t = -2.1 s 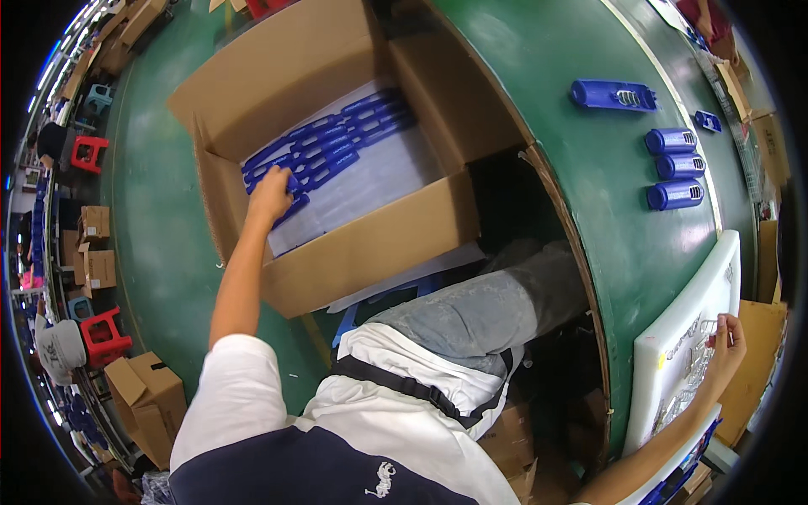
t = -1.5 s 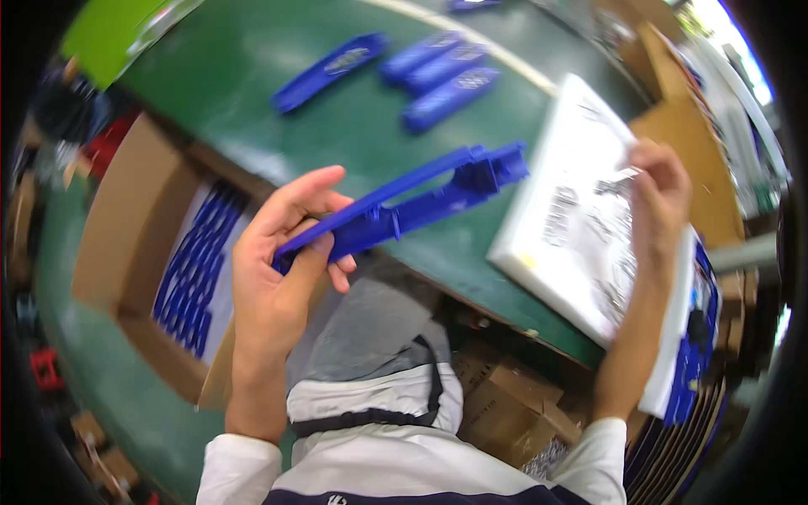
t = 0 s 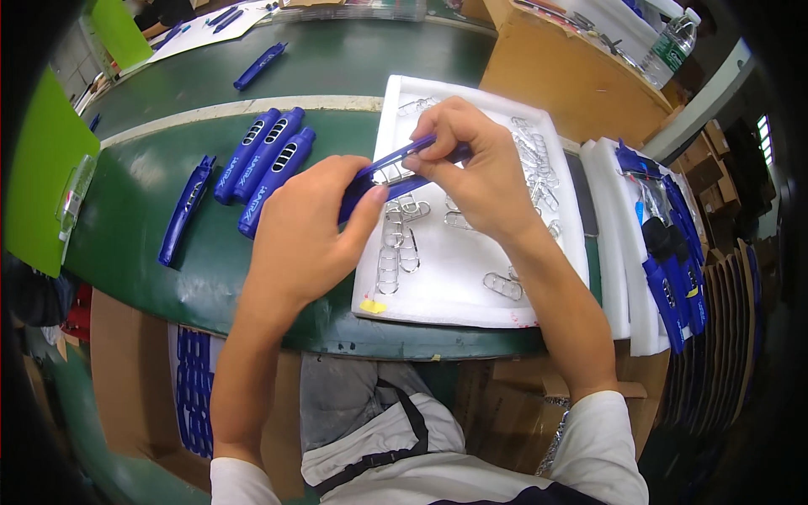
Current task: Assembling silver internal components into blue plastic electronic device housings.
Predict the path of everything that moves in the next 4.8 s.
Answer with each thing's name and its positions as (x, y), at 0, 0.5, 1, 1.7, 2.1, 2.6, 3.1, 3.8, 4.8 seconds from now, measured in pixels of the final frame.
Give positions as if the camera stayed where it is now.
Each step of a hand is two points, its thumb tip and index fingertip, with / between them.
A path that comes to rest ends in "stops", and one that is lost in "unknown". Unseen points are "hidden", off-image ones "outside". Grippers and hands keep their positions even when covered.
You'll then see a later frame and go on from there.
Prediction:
blue plastic housing: (383, 177) (397, 172) (386, 168) (360, 171) (356, 175) (351, 182) (355, 188) (355, 188) (385, 168)
silver oval grille insert: (394, 170) (414, 173) (393, 164) (376, 156) (378, 174) (375, 183) (374, 184) (374, 187) (412, 157)
left hand: (370, 185)/(371, 169) (388, 173)/(375, 176) (386, 177)/(367, 176) (372, 190)/(355, 155) (380, 200)/(340, 156) (315, 150)/(318, 133) (268, 135)/(275, 117) (268, 139)/(274, 118) (360, 193)/(353, 155)
right hand: (413, 164)/(436, 161) (419, 163)/(448, 141) (417, 168)/(411, 151) (399, 185)/(399, 145) (401, 190)/(392, 146) (396, 201)/(386, 156) (395, 207)/(384, 163) (397, 207)/(384, 166) (432, 129)/(417, 136)

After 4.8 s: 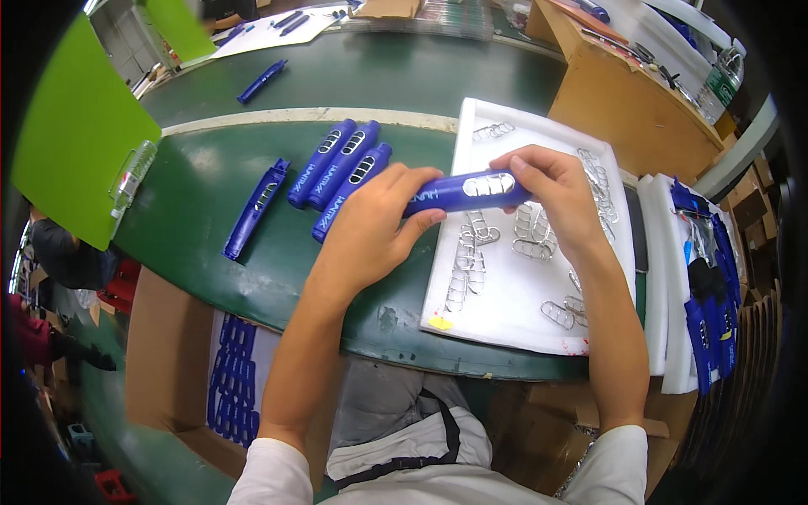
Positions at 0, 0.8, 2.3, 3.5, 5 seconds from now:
blue plastic housing: (462, 192) (447, 172) (419, 210) stops
silver oval grille insert: (489, 184) (471, 154) (428, 182) stops
blue plastic housing with silver grille: (256, 210) (256, 210) (256, 202) (254, 221) (279, 189)
left hand: (438, 214)/(433, 177) (431, 195)/(425, 173) (243, 236)/(223, 217) (256, 247)/(235, 239) (249, 255)/(249, 238)
right hand: (509, 159)/(494, 164) (522, 139)/(509, 163) (498, 170)/(490, 173) (511, 155)/(495, 180) (502, 177)/(498, 181)

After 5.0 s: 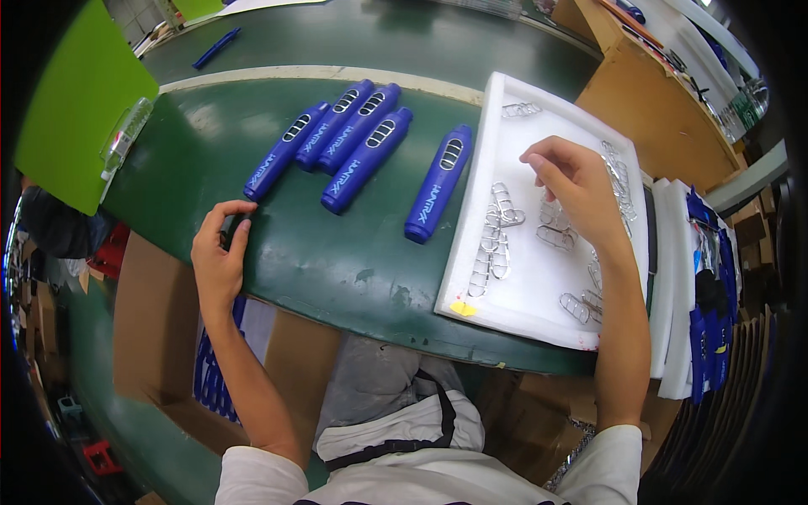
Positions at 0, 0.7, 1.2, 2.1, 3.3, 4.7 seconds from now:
blue plastic housing: (439, 184) (439, 184) (439, 184) (439, 184) (458, 56) (436, 45)
silver oval grille insert: (451, 154) (451, 154) (451, 154) (451, 154) (471, 41) (434, 29)
left hand: (246, 221)/(247, 202) (365, 281)/(360, 265) (414, 261)/(412, 253) (407, 265)/(438, 240) (446, 111)/(446, 99) (453, 110)/(449, 90)
right hand: (532, 158)/(526, 162) (530, 165)/(526, 169) (525, 167)/(523, 170) (523, 171)/(518, 169) (513, 174)/(510, 173) (527, 177)/(528, 178)

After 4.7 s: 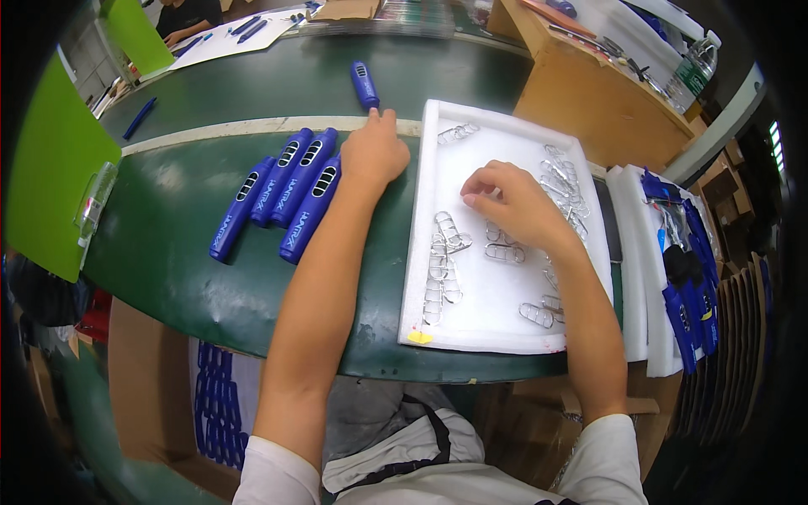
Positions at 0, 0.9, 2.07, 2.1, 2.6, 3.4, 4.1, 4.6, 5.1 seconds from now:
blue plastic housing: (365, 86) (346, 67) stops
silver oval grille insert: (361, 71) (349, 47) stops
silver oval grille insert: (447, 231) (455, 216) (455, 208) (456, 208) (453, 201) (452, 204) (457, 202) (458, 198) (460, 189)
right hand: (470, 199)/(472, 199) (454, 221)/(454, 206) (445, 229)/(453, 207) (445, 229)/(453, 208) (441, 229)/(452, 211) (436, 231)/(455, 218) (442, 225)/(458, 212) (440, 214)/(444, 194) (449, 207)/(443, 179)

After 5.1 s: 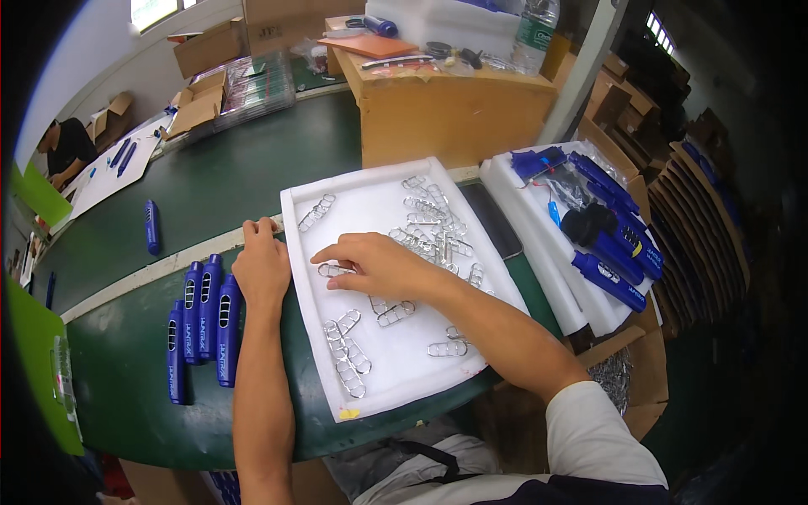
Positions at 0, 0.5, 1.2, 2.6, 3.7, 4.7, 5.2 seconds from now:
silver oval grille insert: (335, 270) (340, 277) (345, 259) (372, 245) (363, 265) (336, 247) (318, 268)
blue plastic housing: hidden hidden hidden hidden (276, 496) (282, 272) (295, 258)
left hand: (275, 242)/(270, 232) (277, 242)/(271, 233) (258, 237)/(250, 227) (246, 477)/(237, 472) (254, 477)/(258, 477) (281, 283)/(280, 245) (294, 280)/(299, 254)
right hand: (334, 287)/(320, 263) (341, 295)/(337, 273) (346, 265)/(347, 259) (359, 226)/(363, 225) (360, 253)/(362, 248) (341, 234)/(339, 227) (328, 257)/(334, 245)

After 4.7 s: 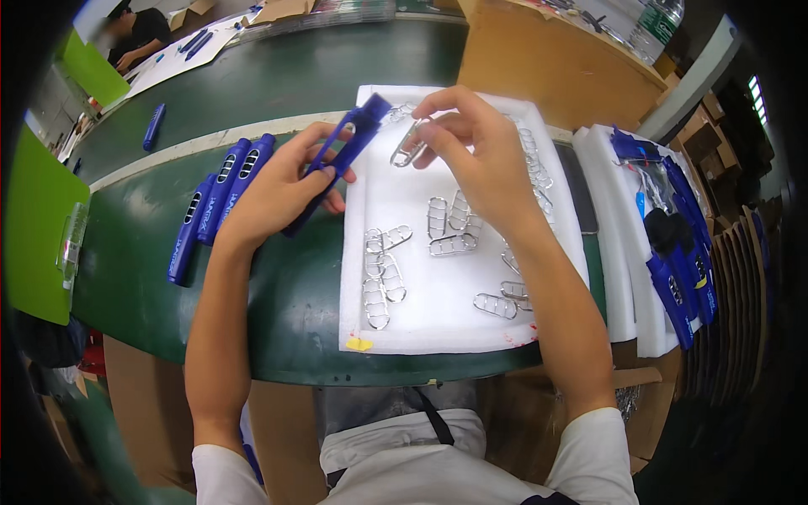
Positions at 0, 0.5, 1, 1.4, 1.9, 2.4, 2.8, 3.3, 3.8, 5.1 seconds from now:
silver oval grille insert: (410, 143) (383, 159) (381, 157) (384, 159) (391, 167) (378, 167) (381, 175) (385, 149) (389, 125) (392, 107)
blue plastic housing: (337, 162) (357, 148) (368, 161) (370, 165) (379, 167) (380, 167) (381, 173) (387, 150) (375, 133) (365, 119)
left hand: (332, 172)/(344, 133) (349, 171)/(364, 146) (367, 188)/(387, 148) (374, 178)/(381, 171) (370, 171)/(367, 168) (379, 179)/(374, 171) (379, 186)/(374, 186) (362, 179)/(362, 149) (334, 159)/(342, 121) (325, 146)/(317, 119)
right hand: (421, 129)/(421, 123) (398, 150)/(409, 139) (403, 144)/(415, 142) (402, 149)/(415, 156) (408, 158)/(413, 161) (395, 150)/(406, 129) (404, 172)/(401, 156) (423, 143)/(423, 126) (412, 145)/(425, 104) (435, 141)/(445, 91)

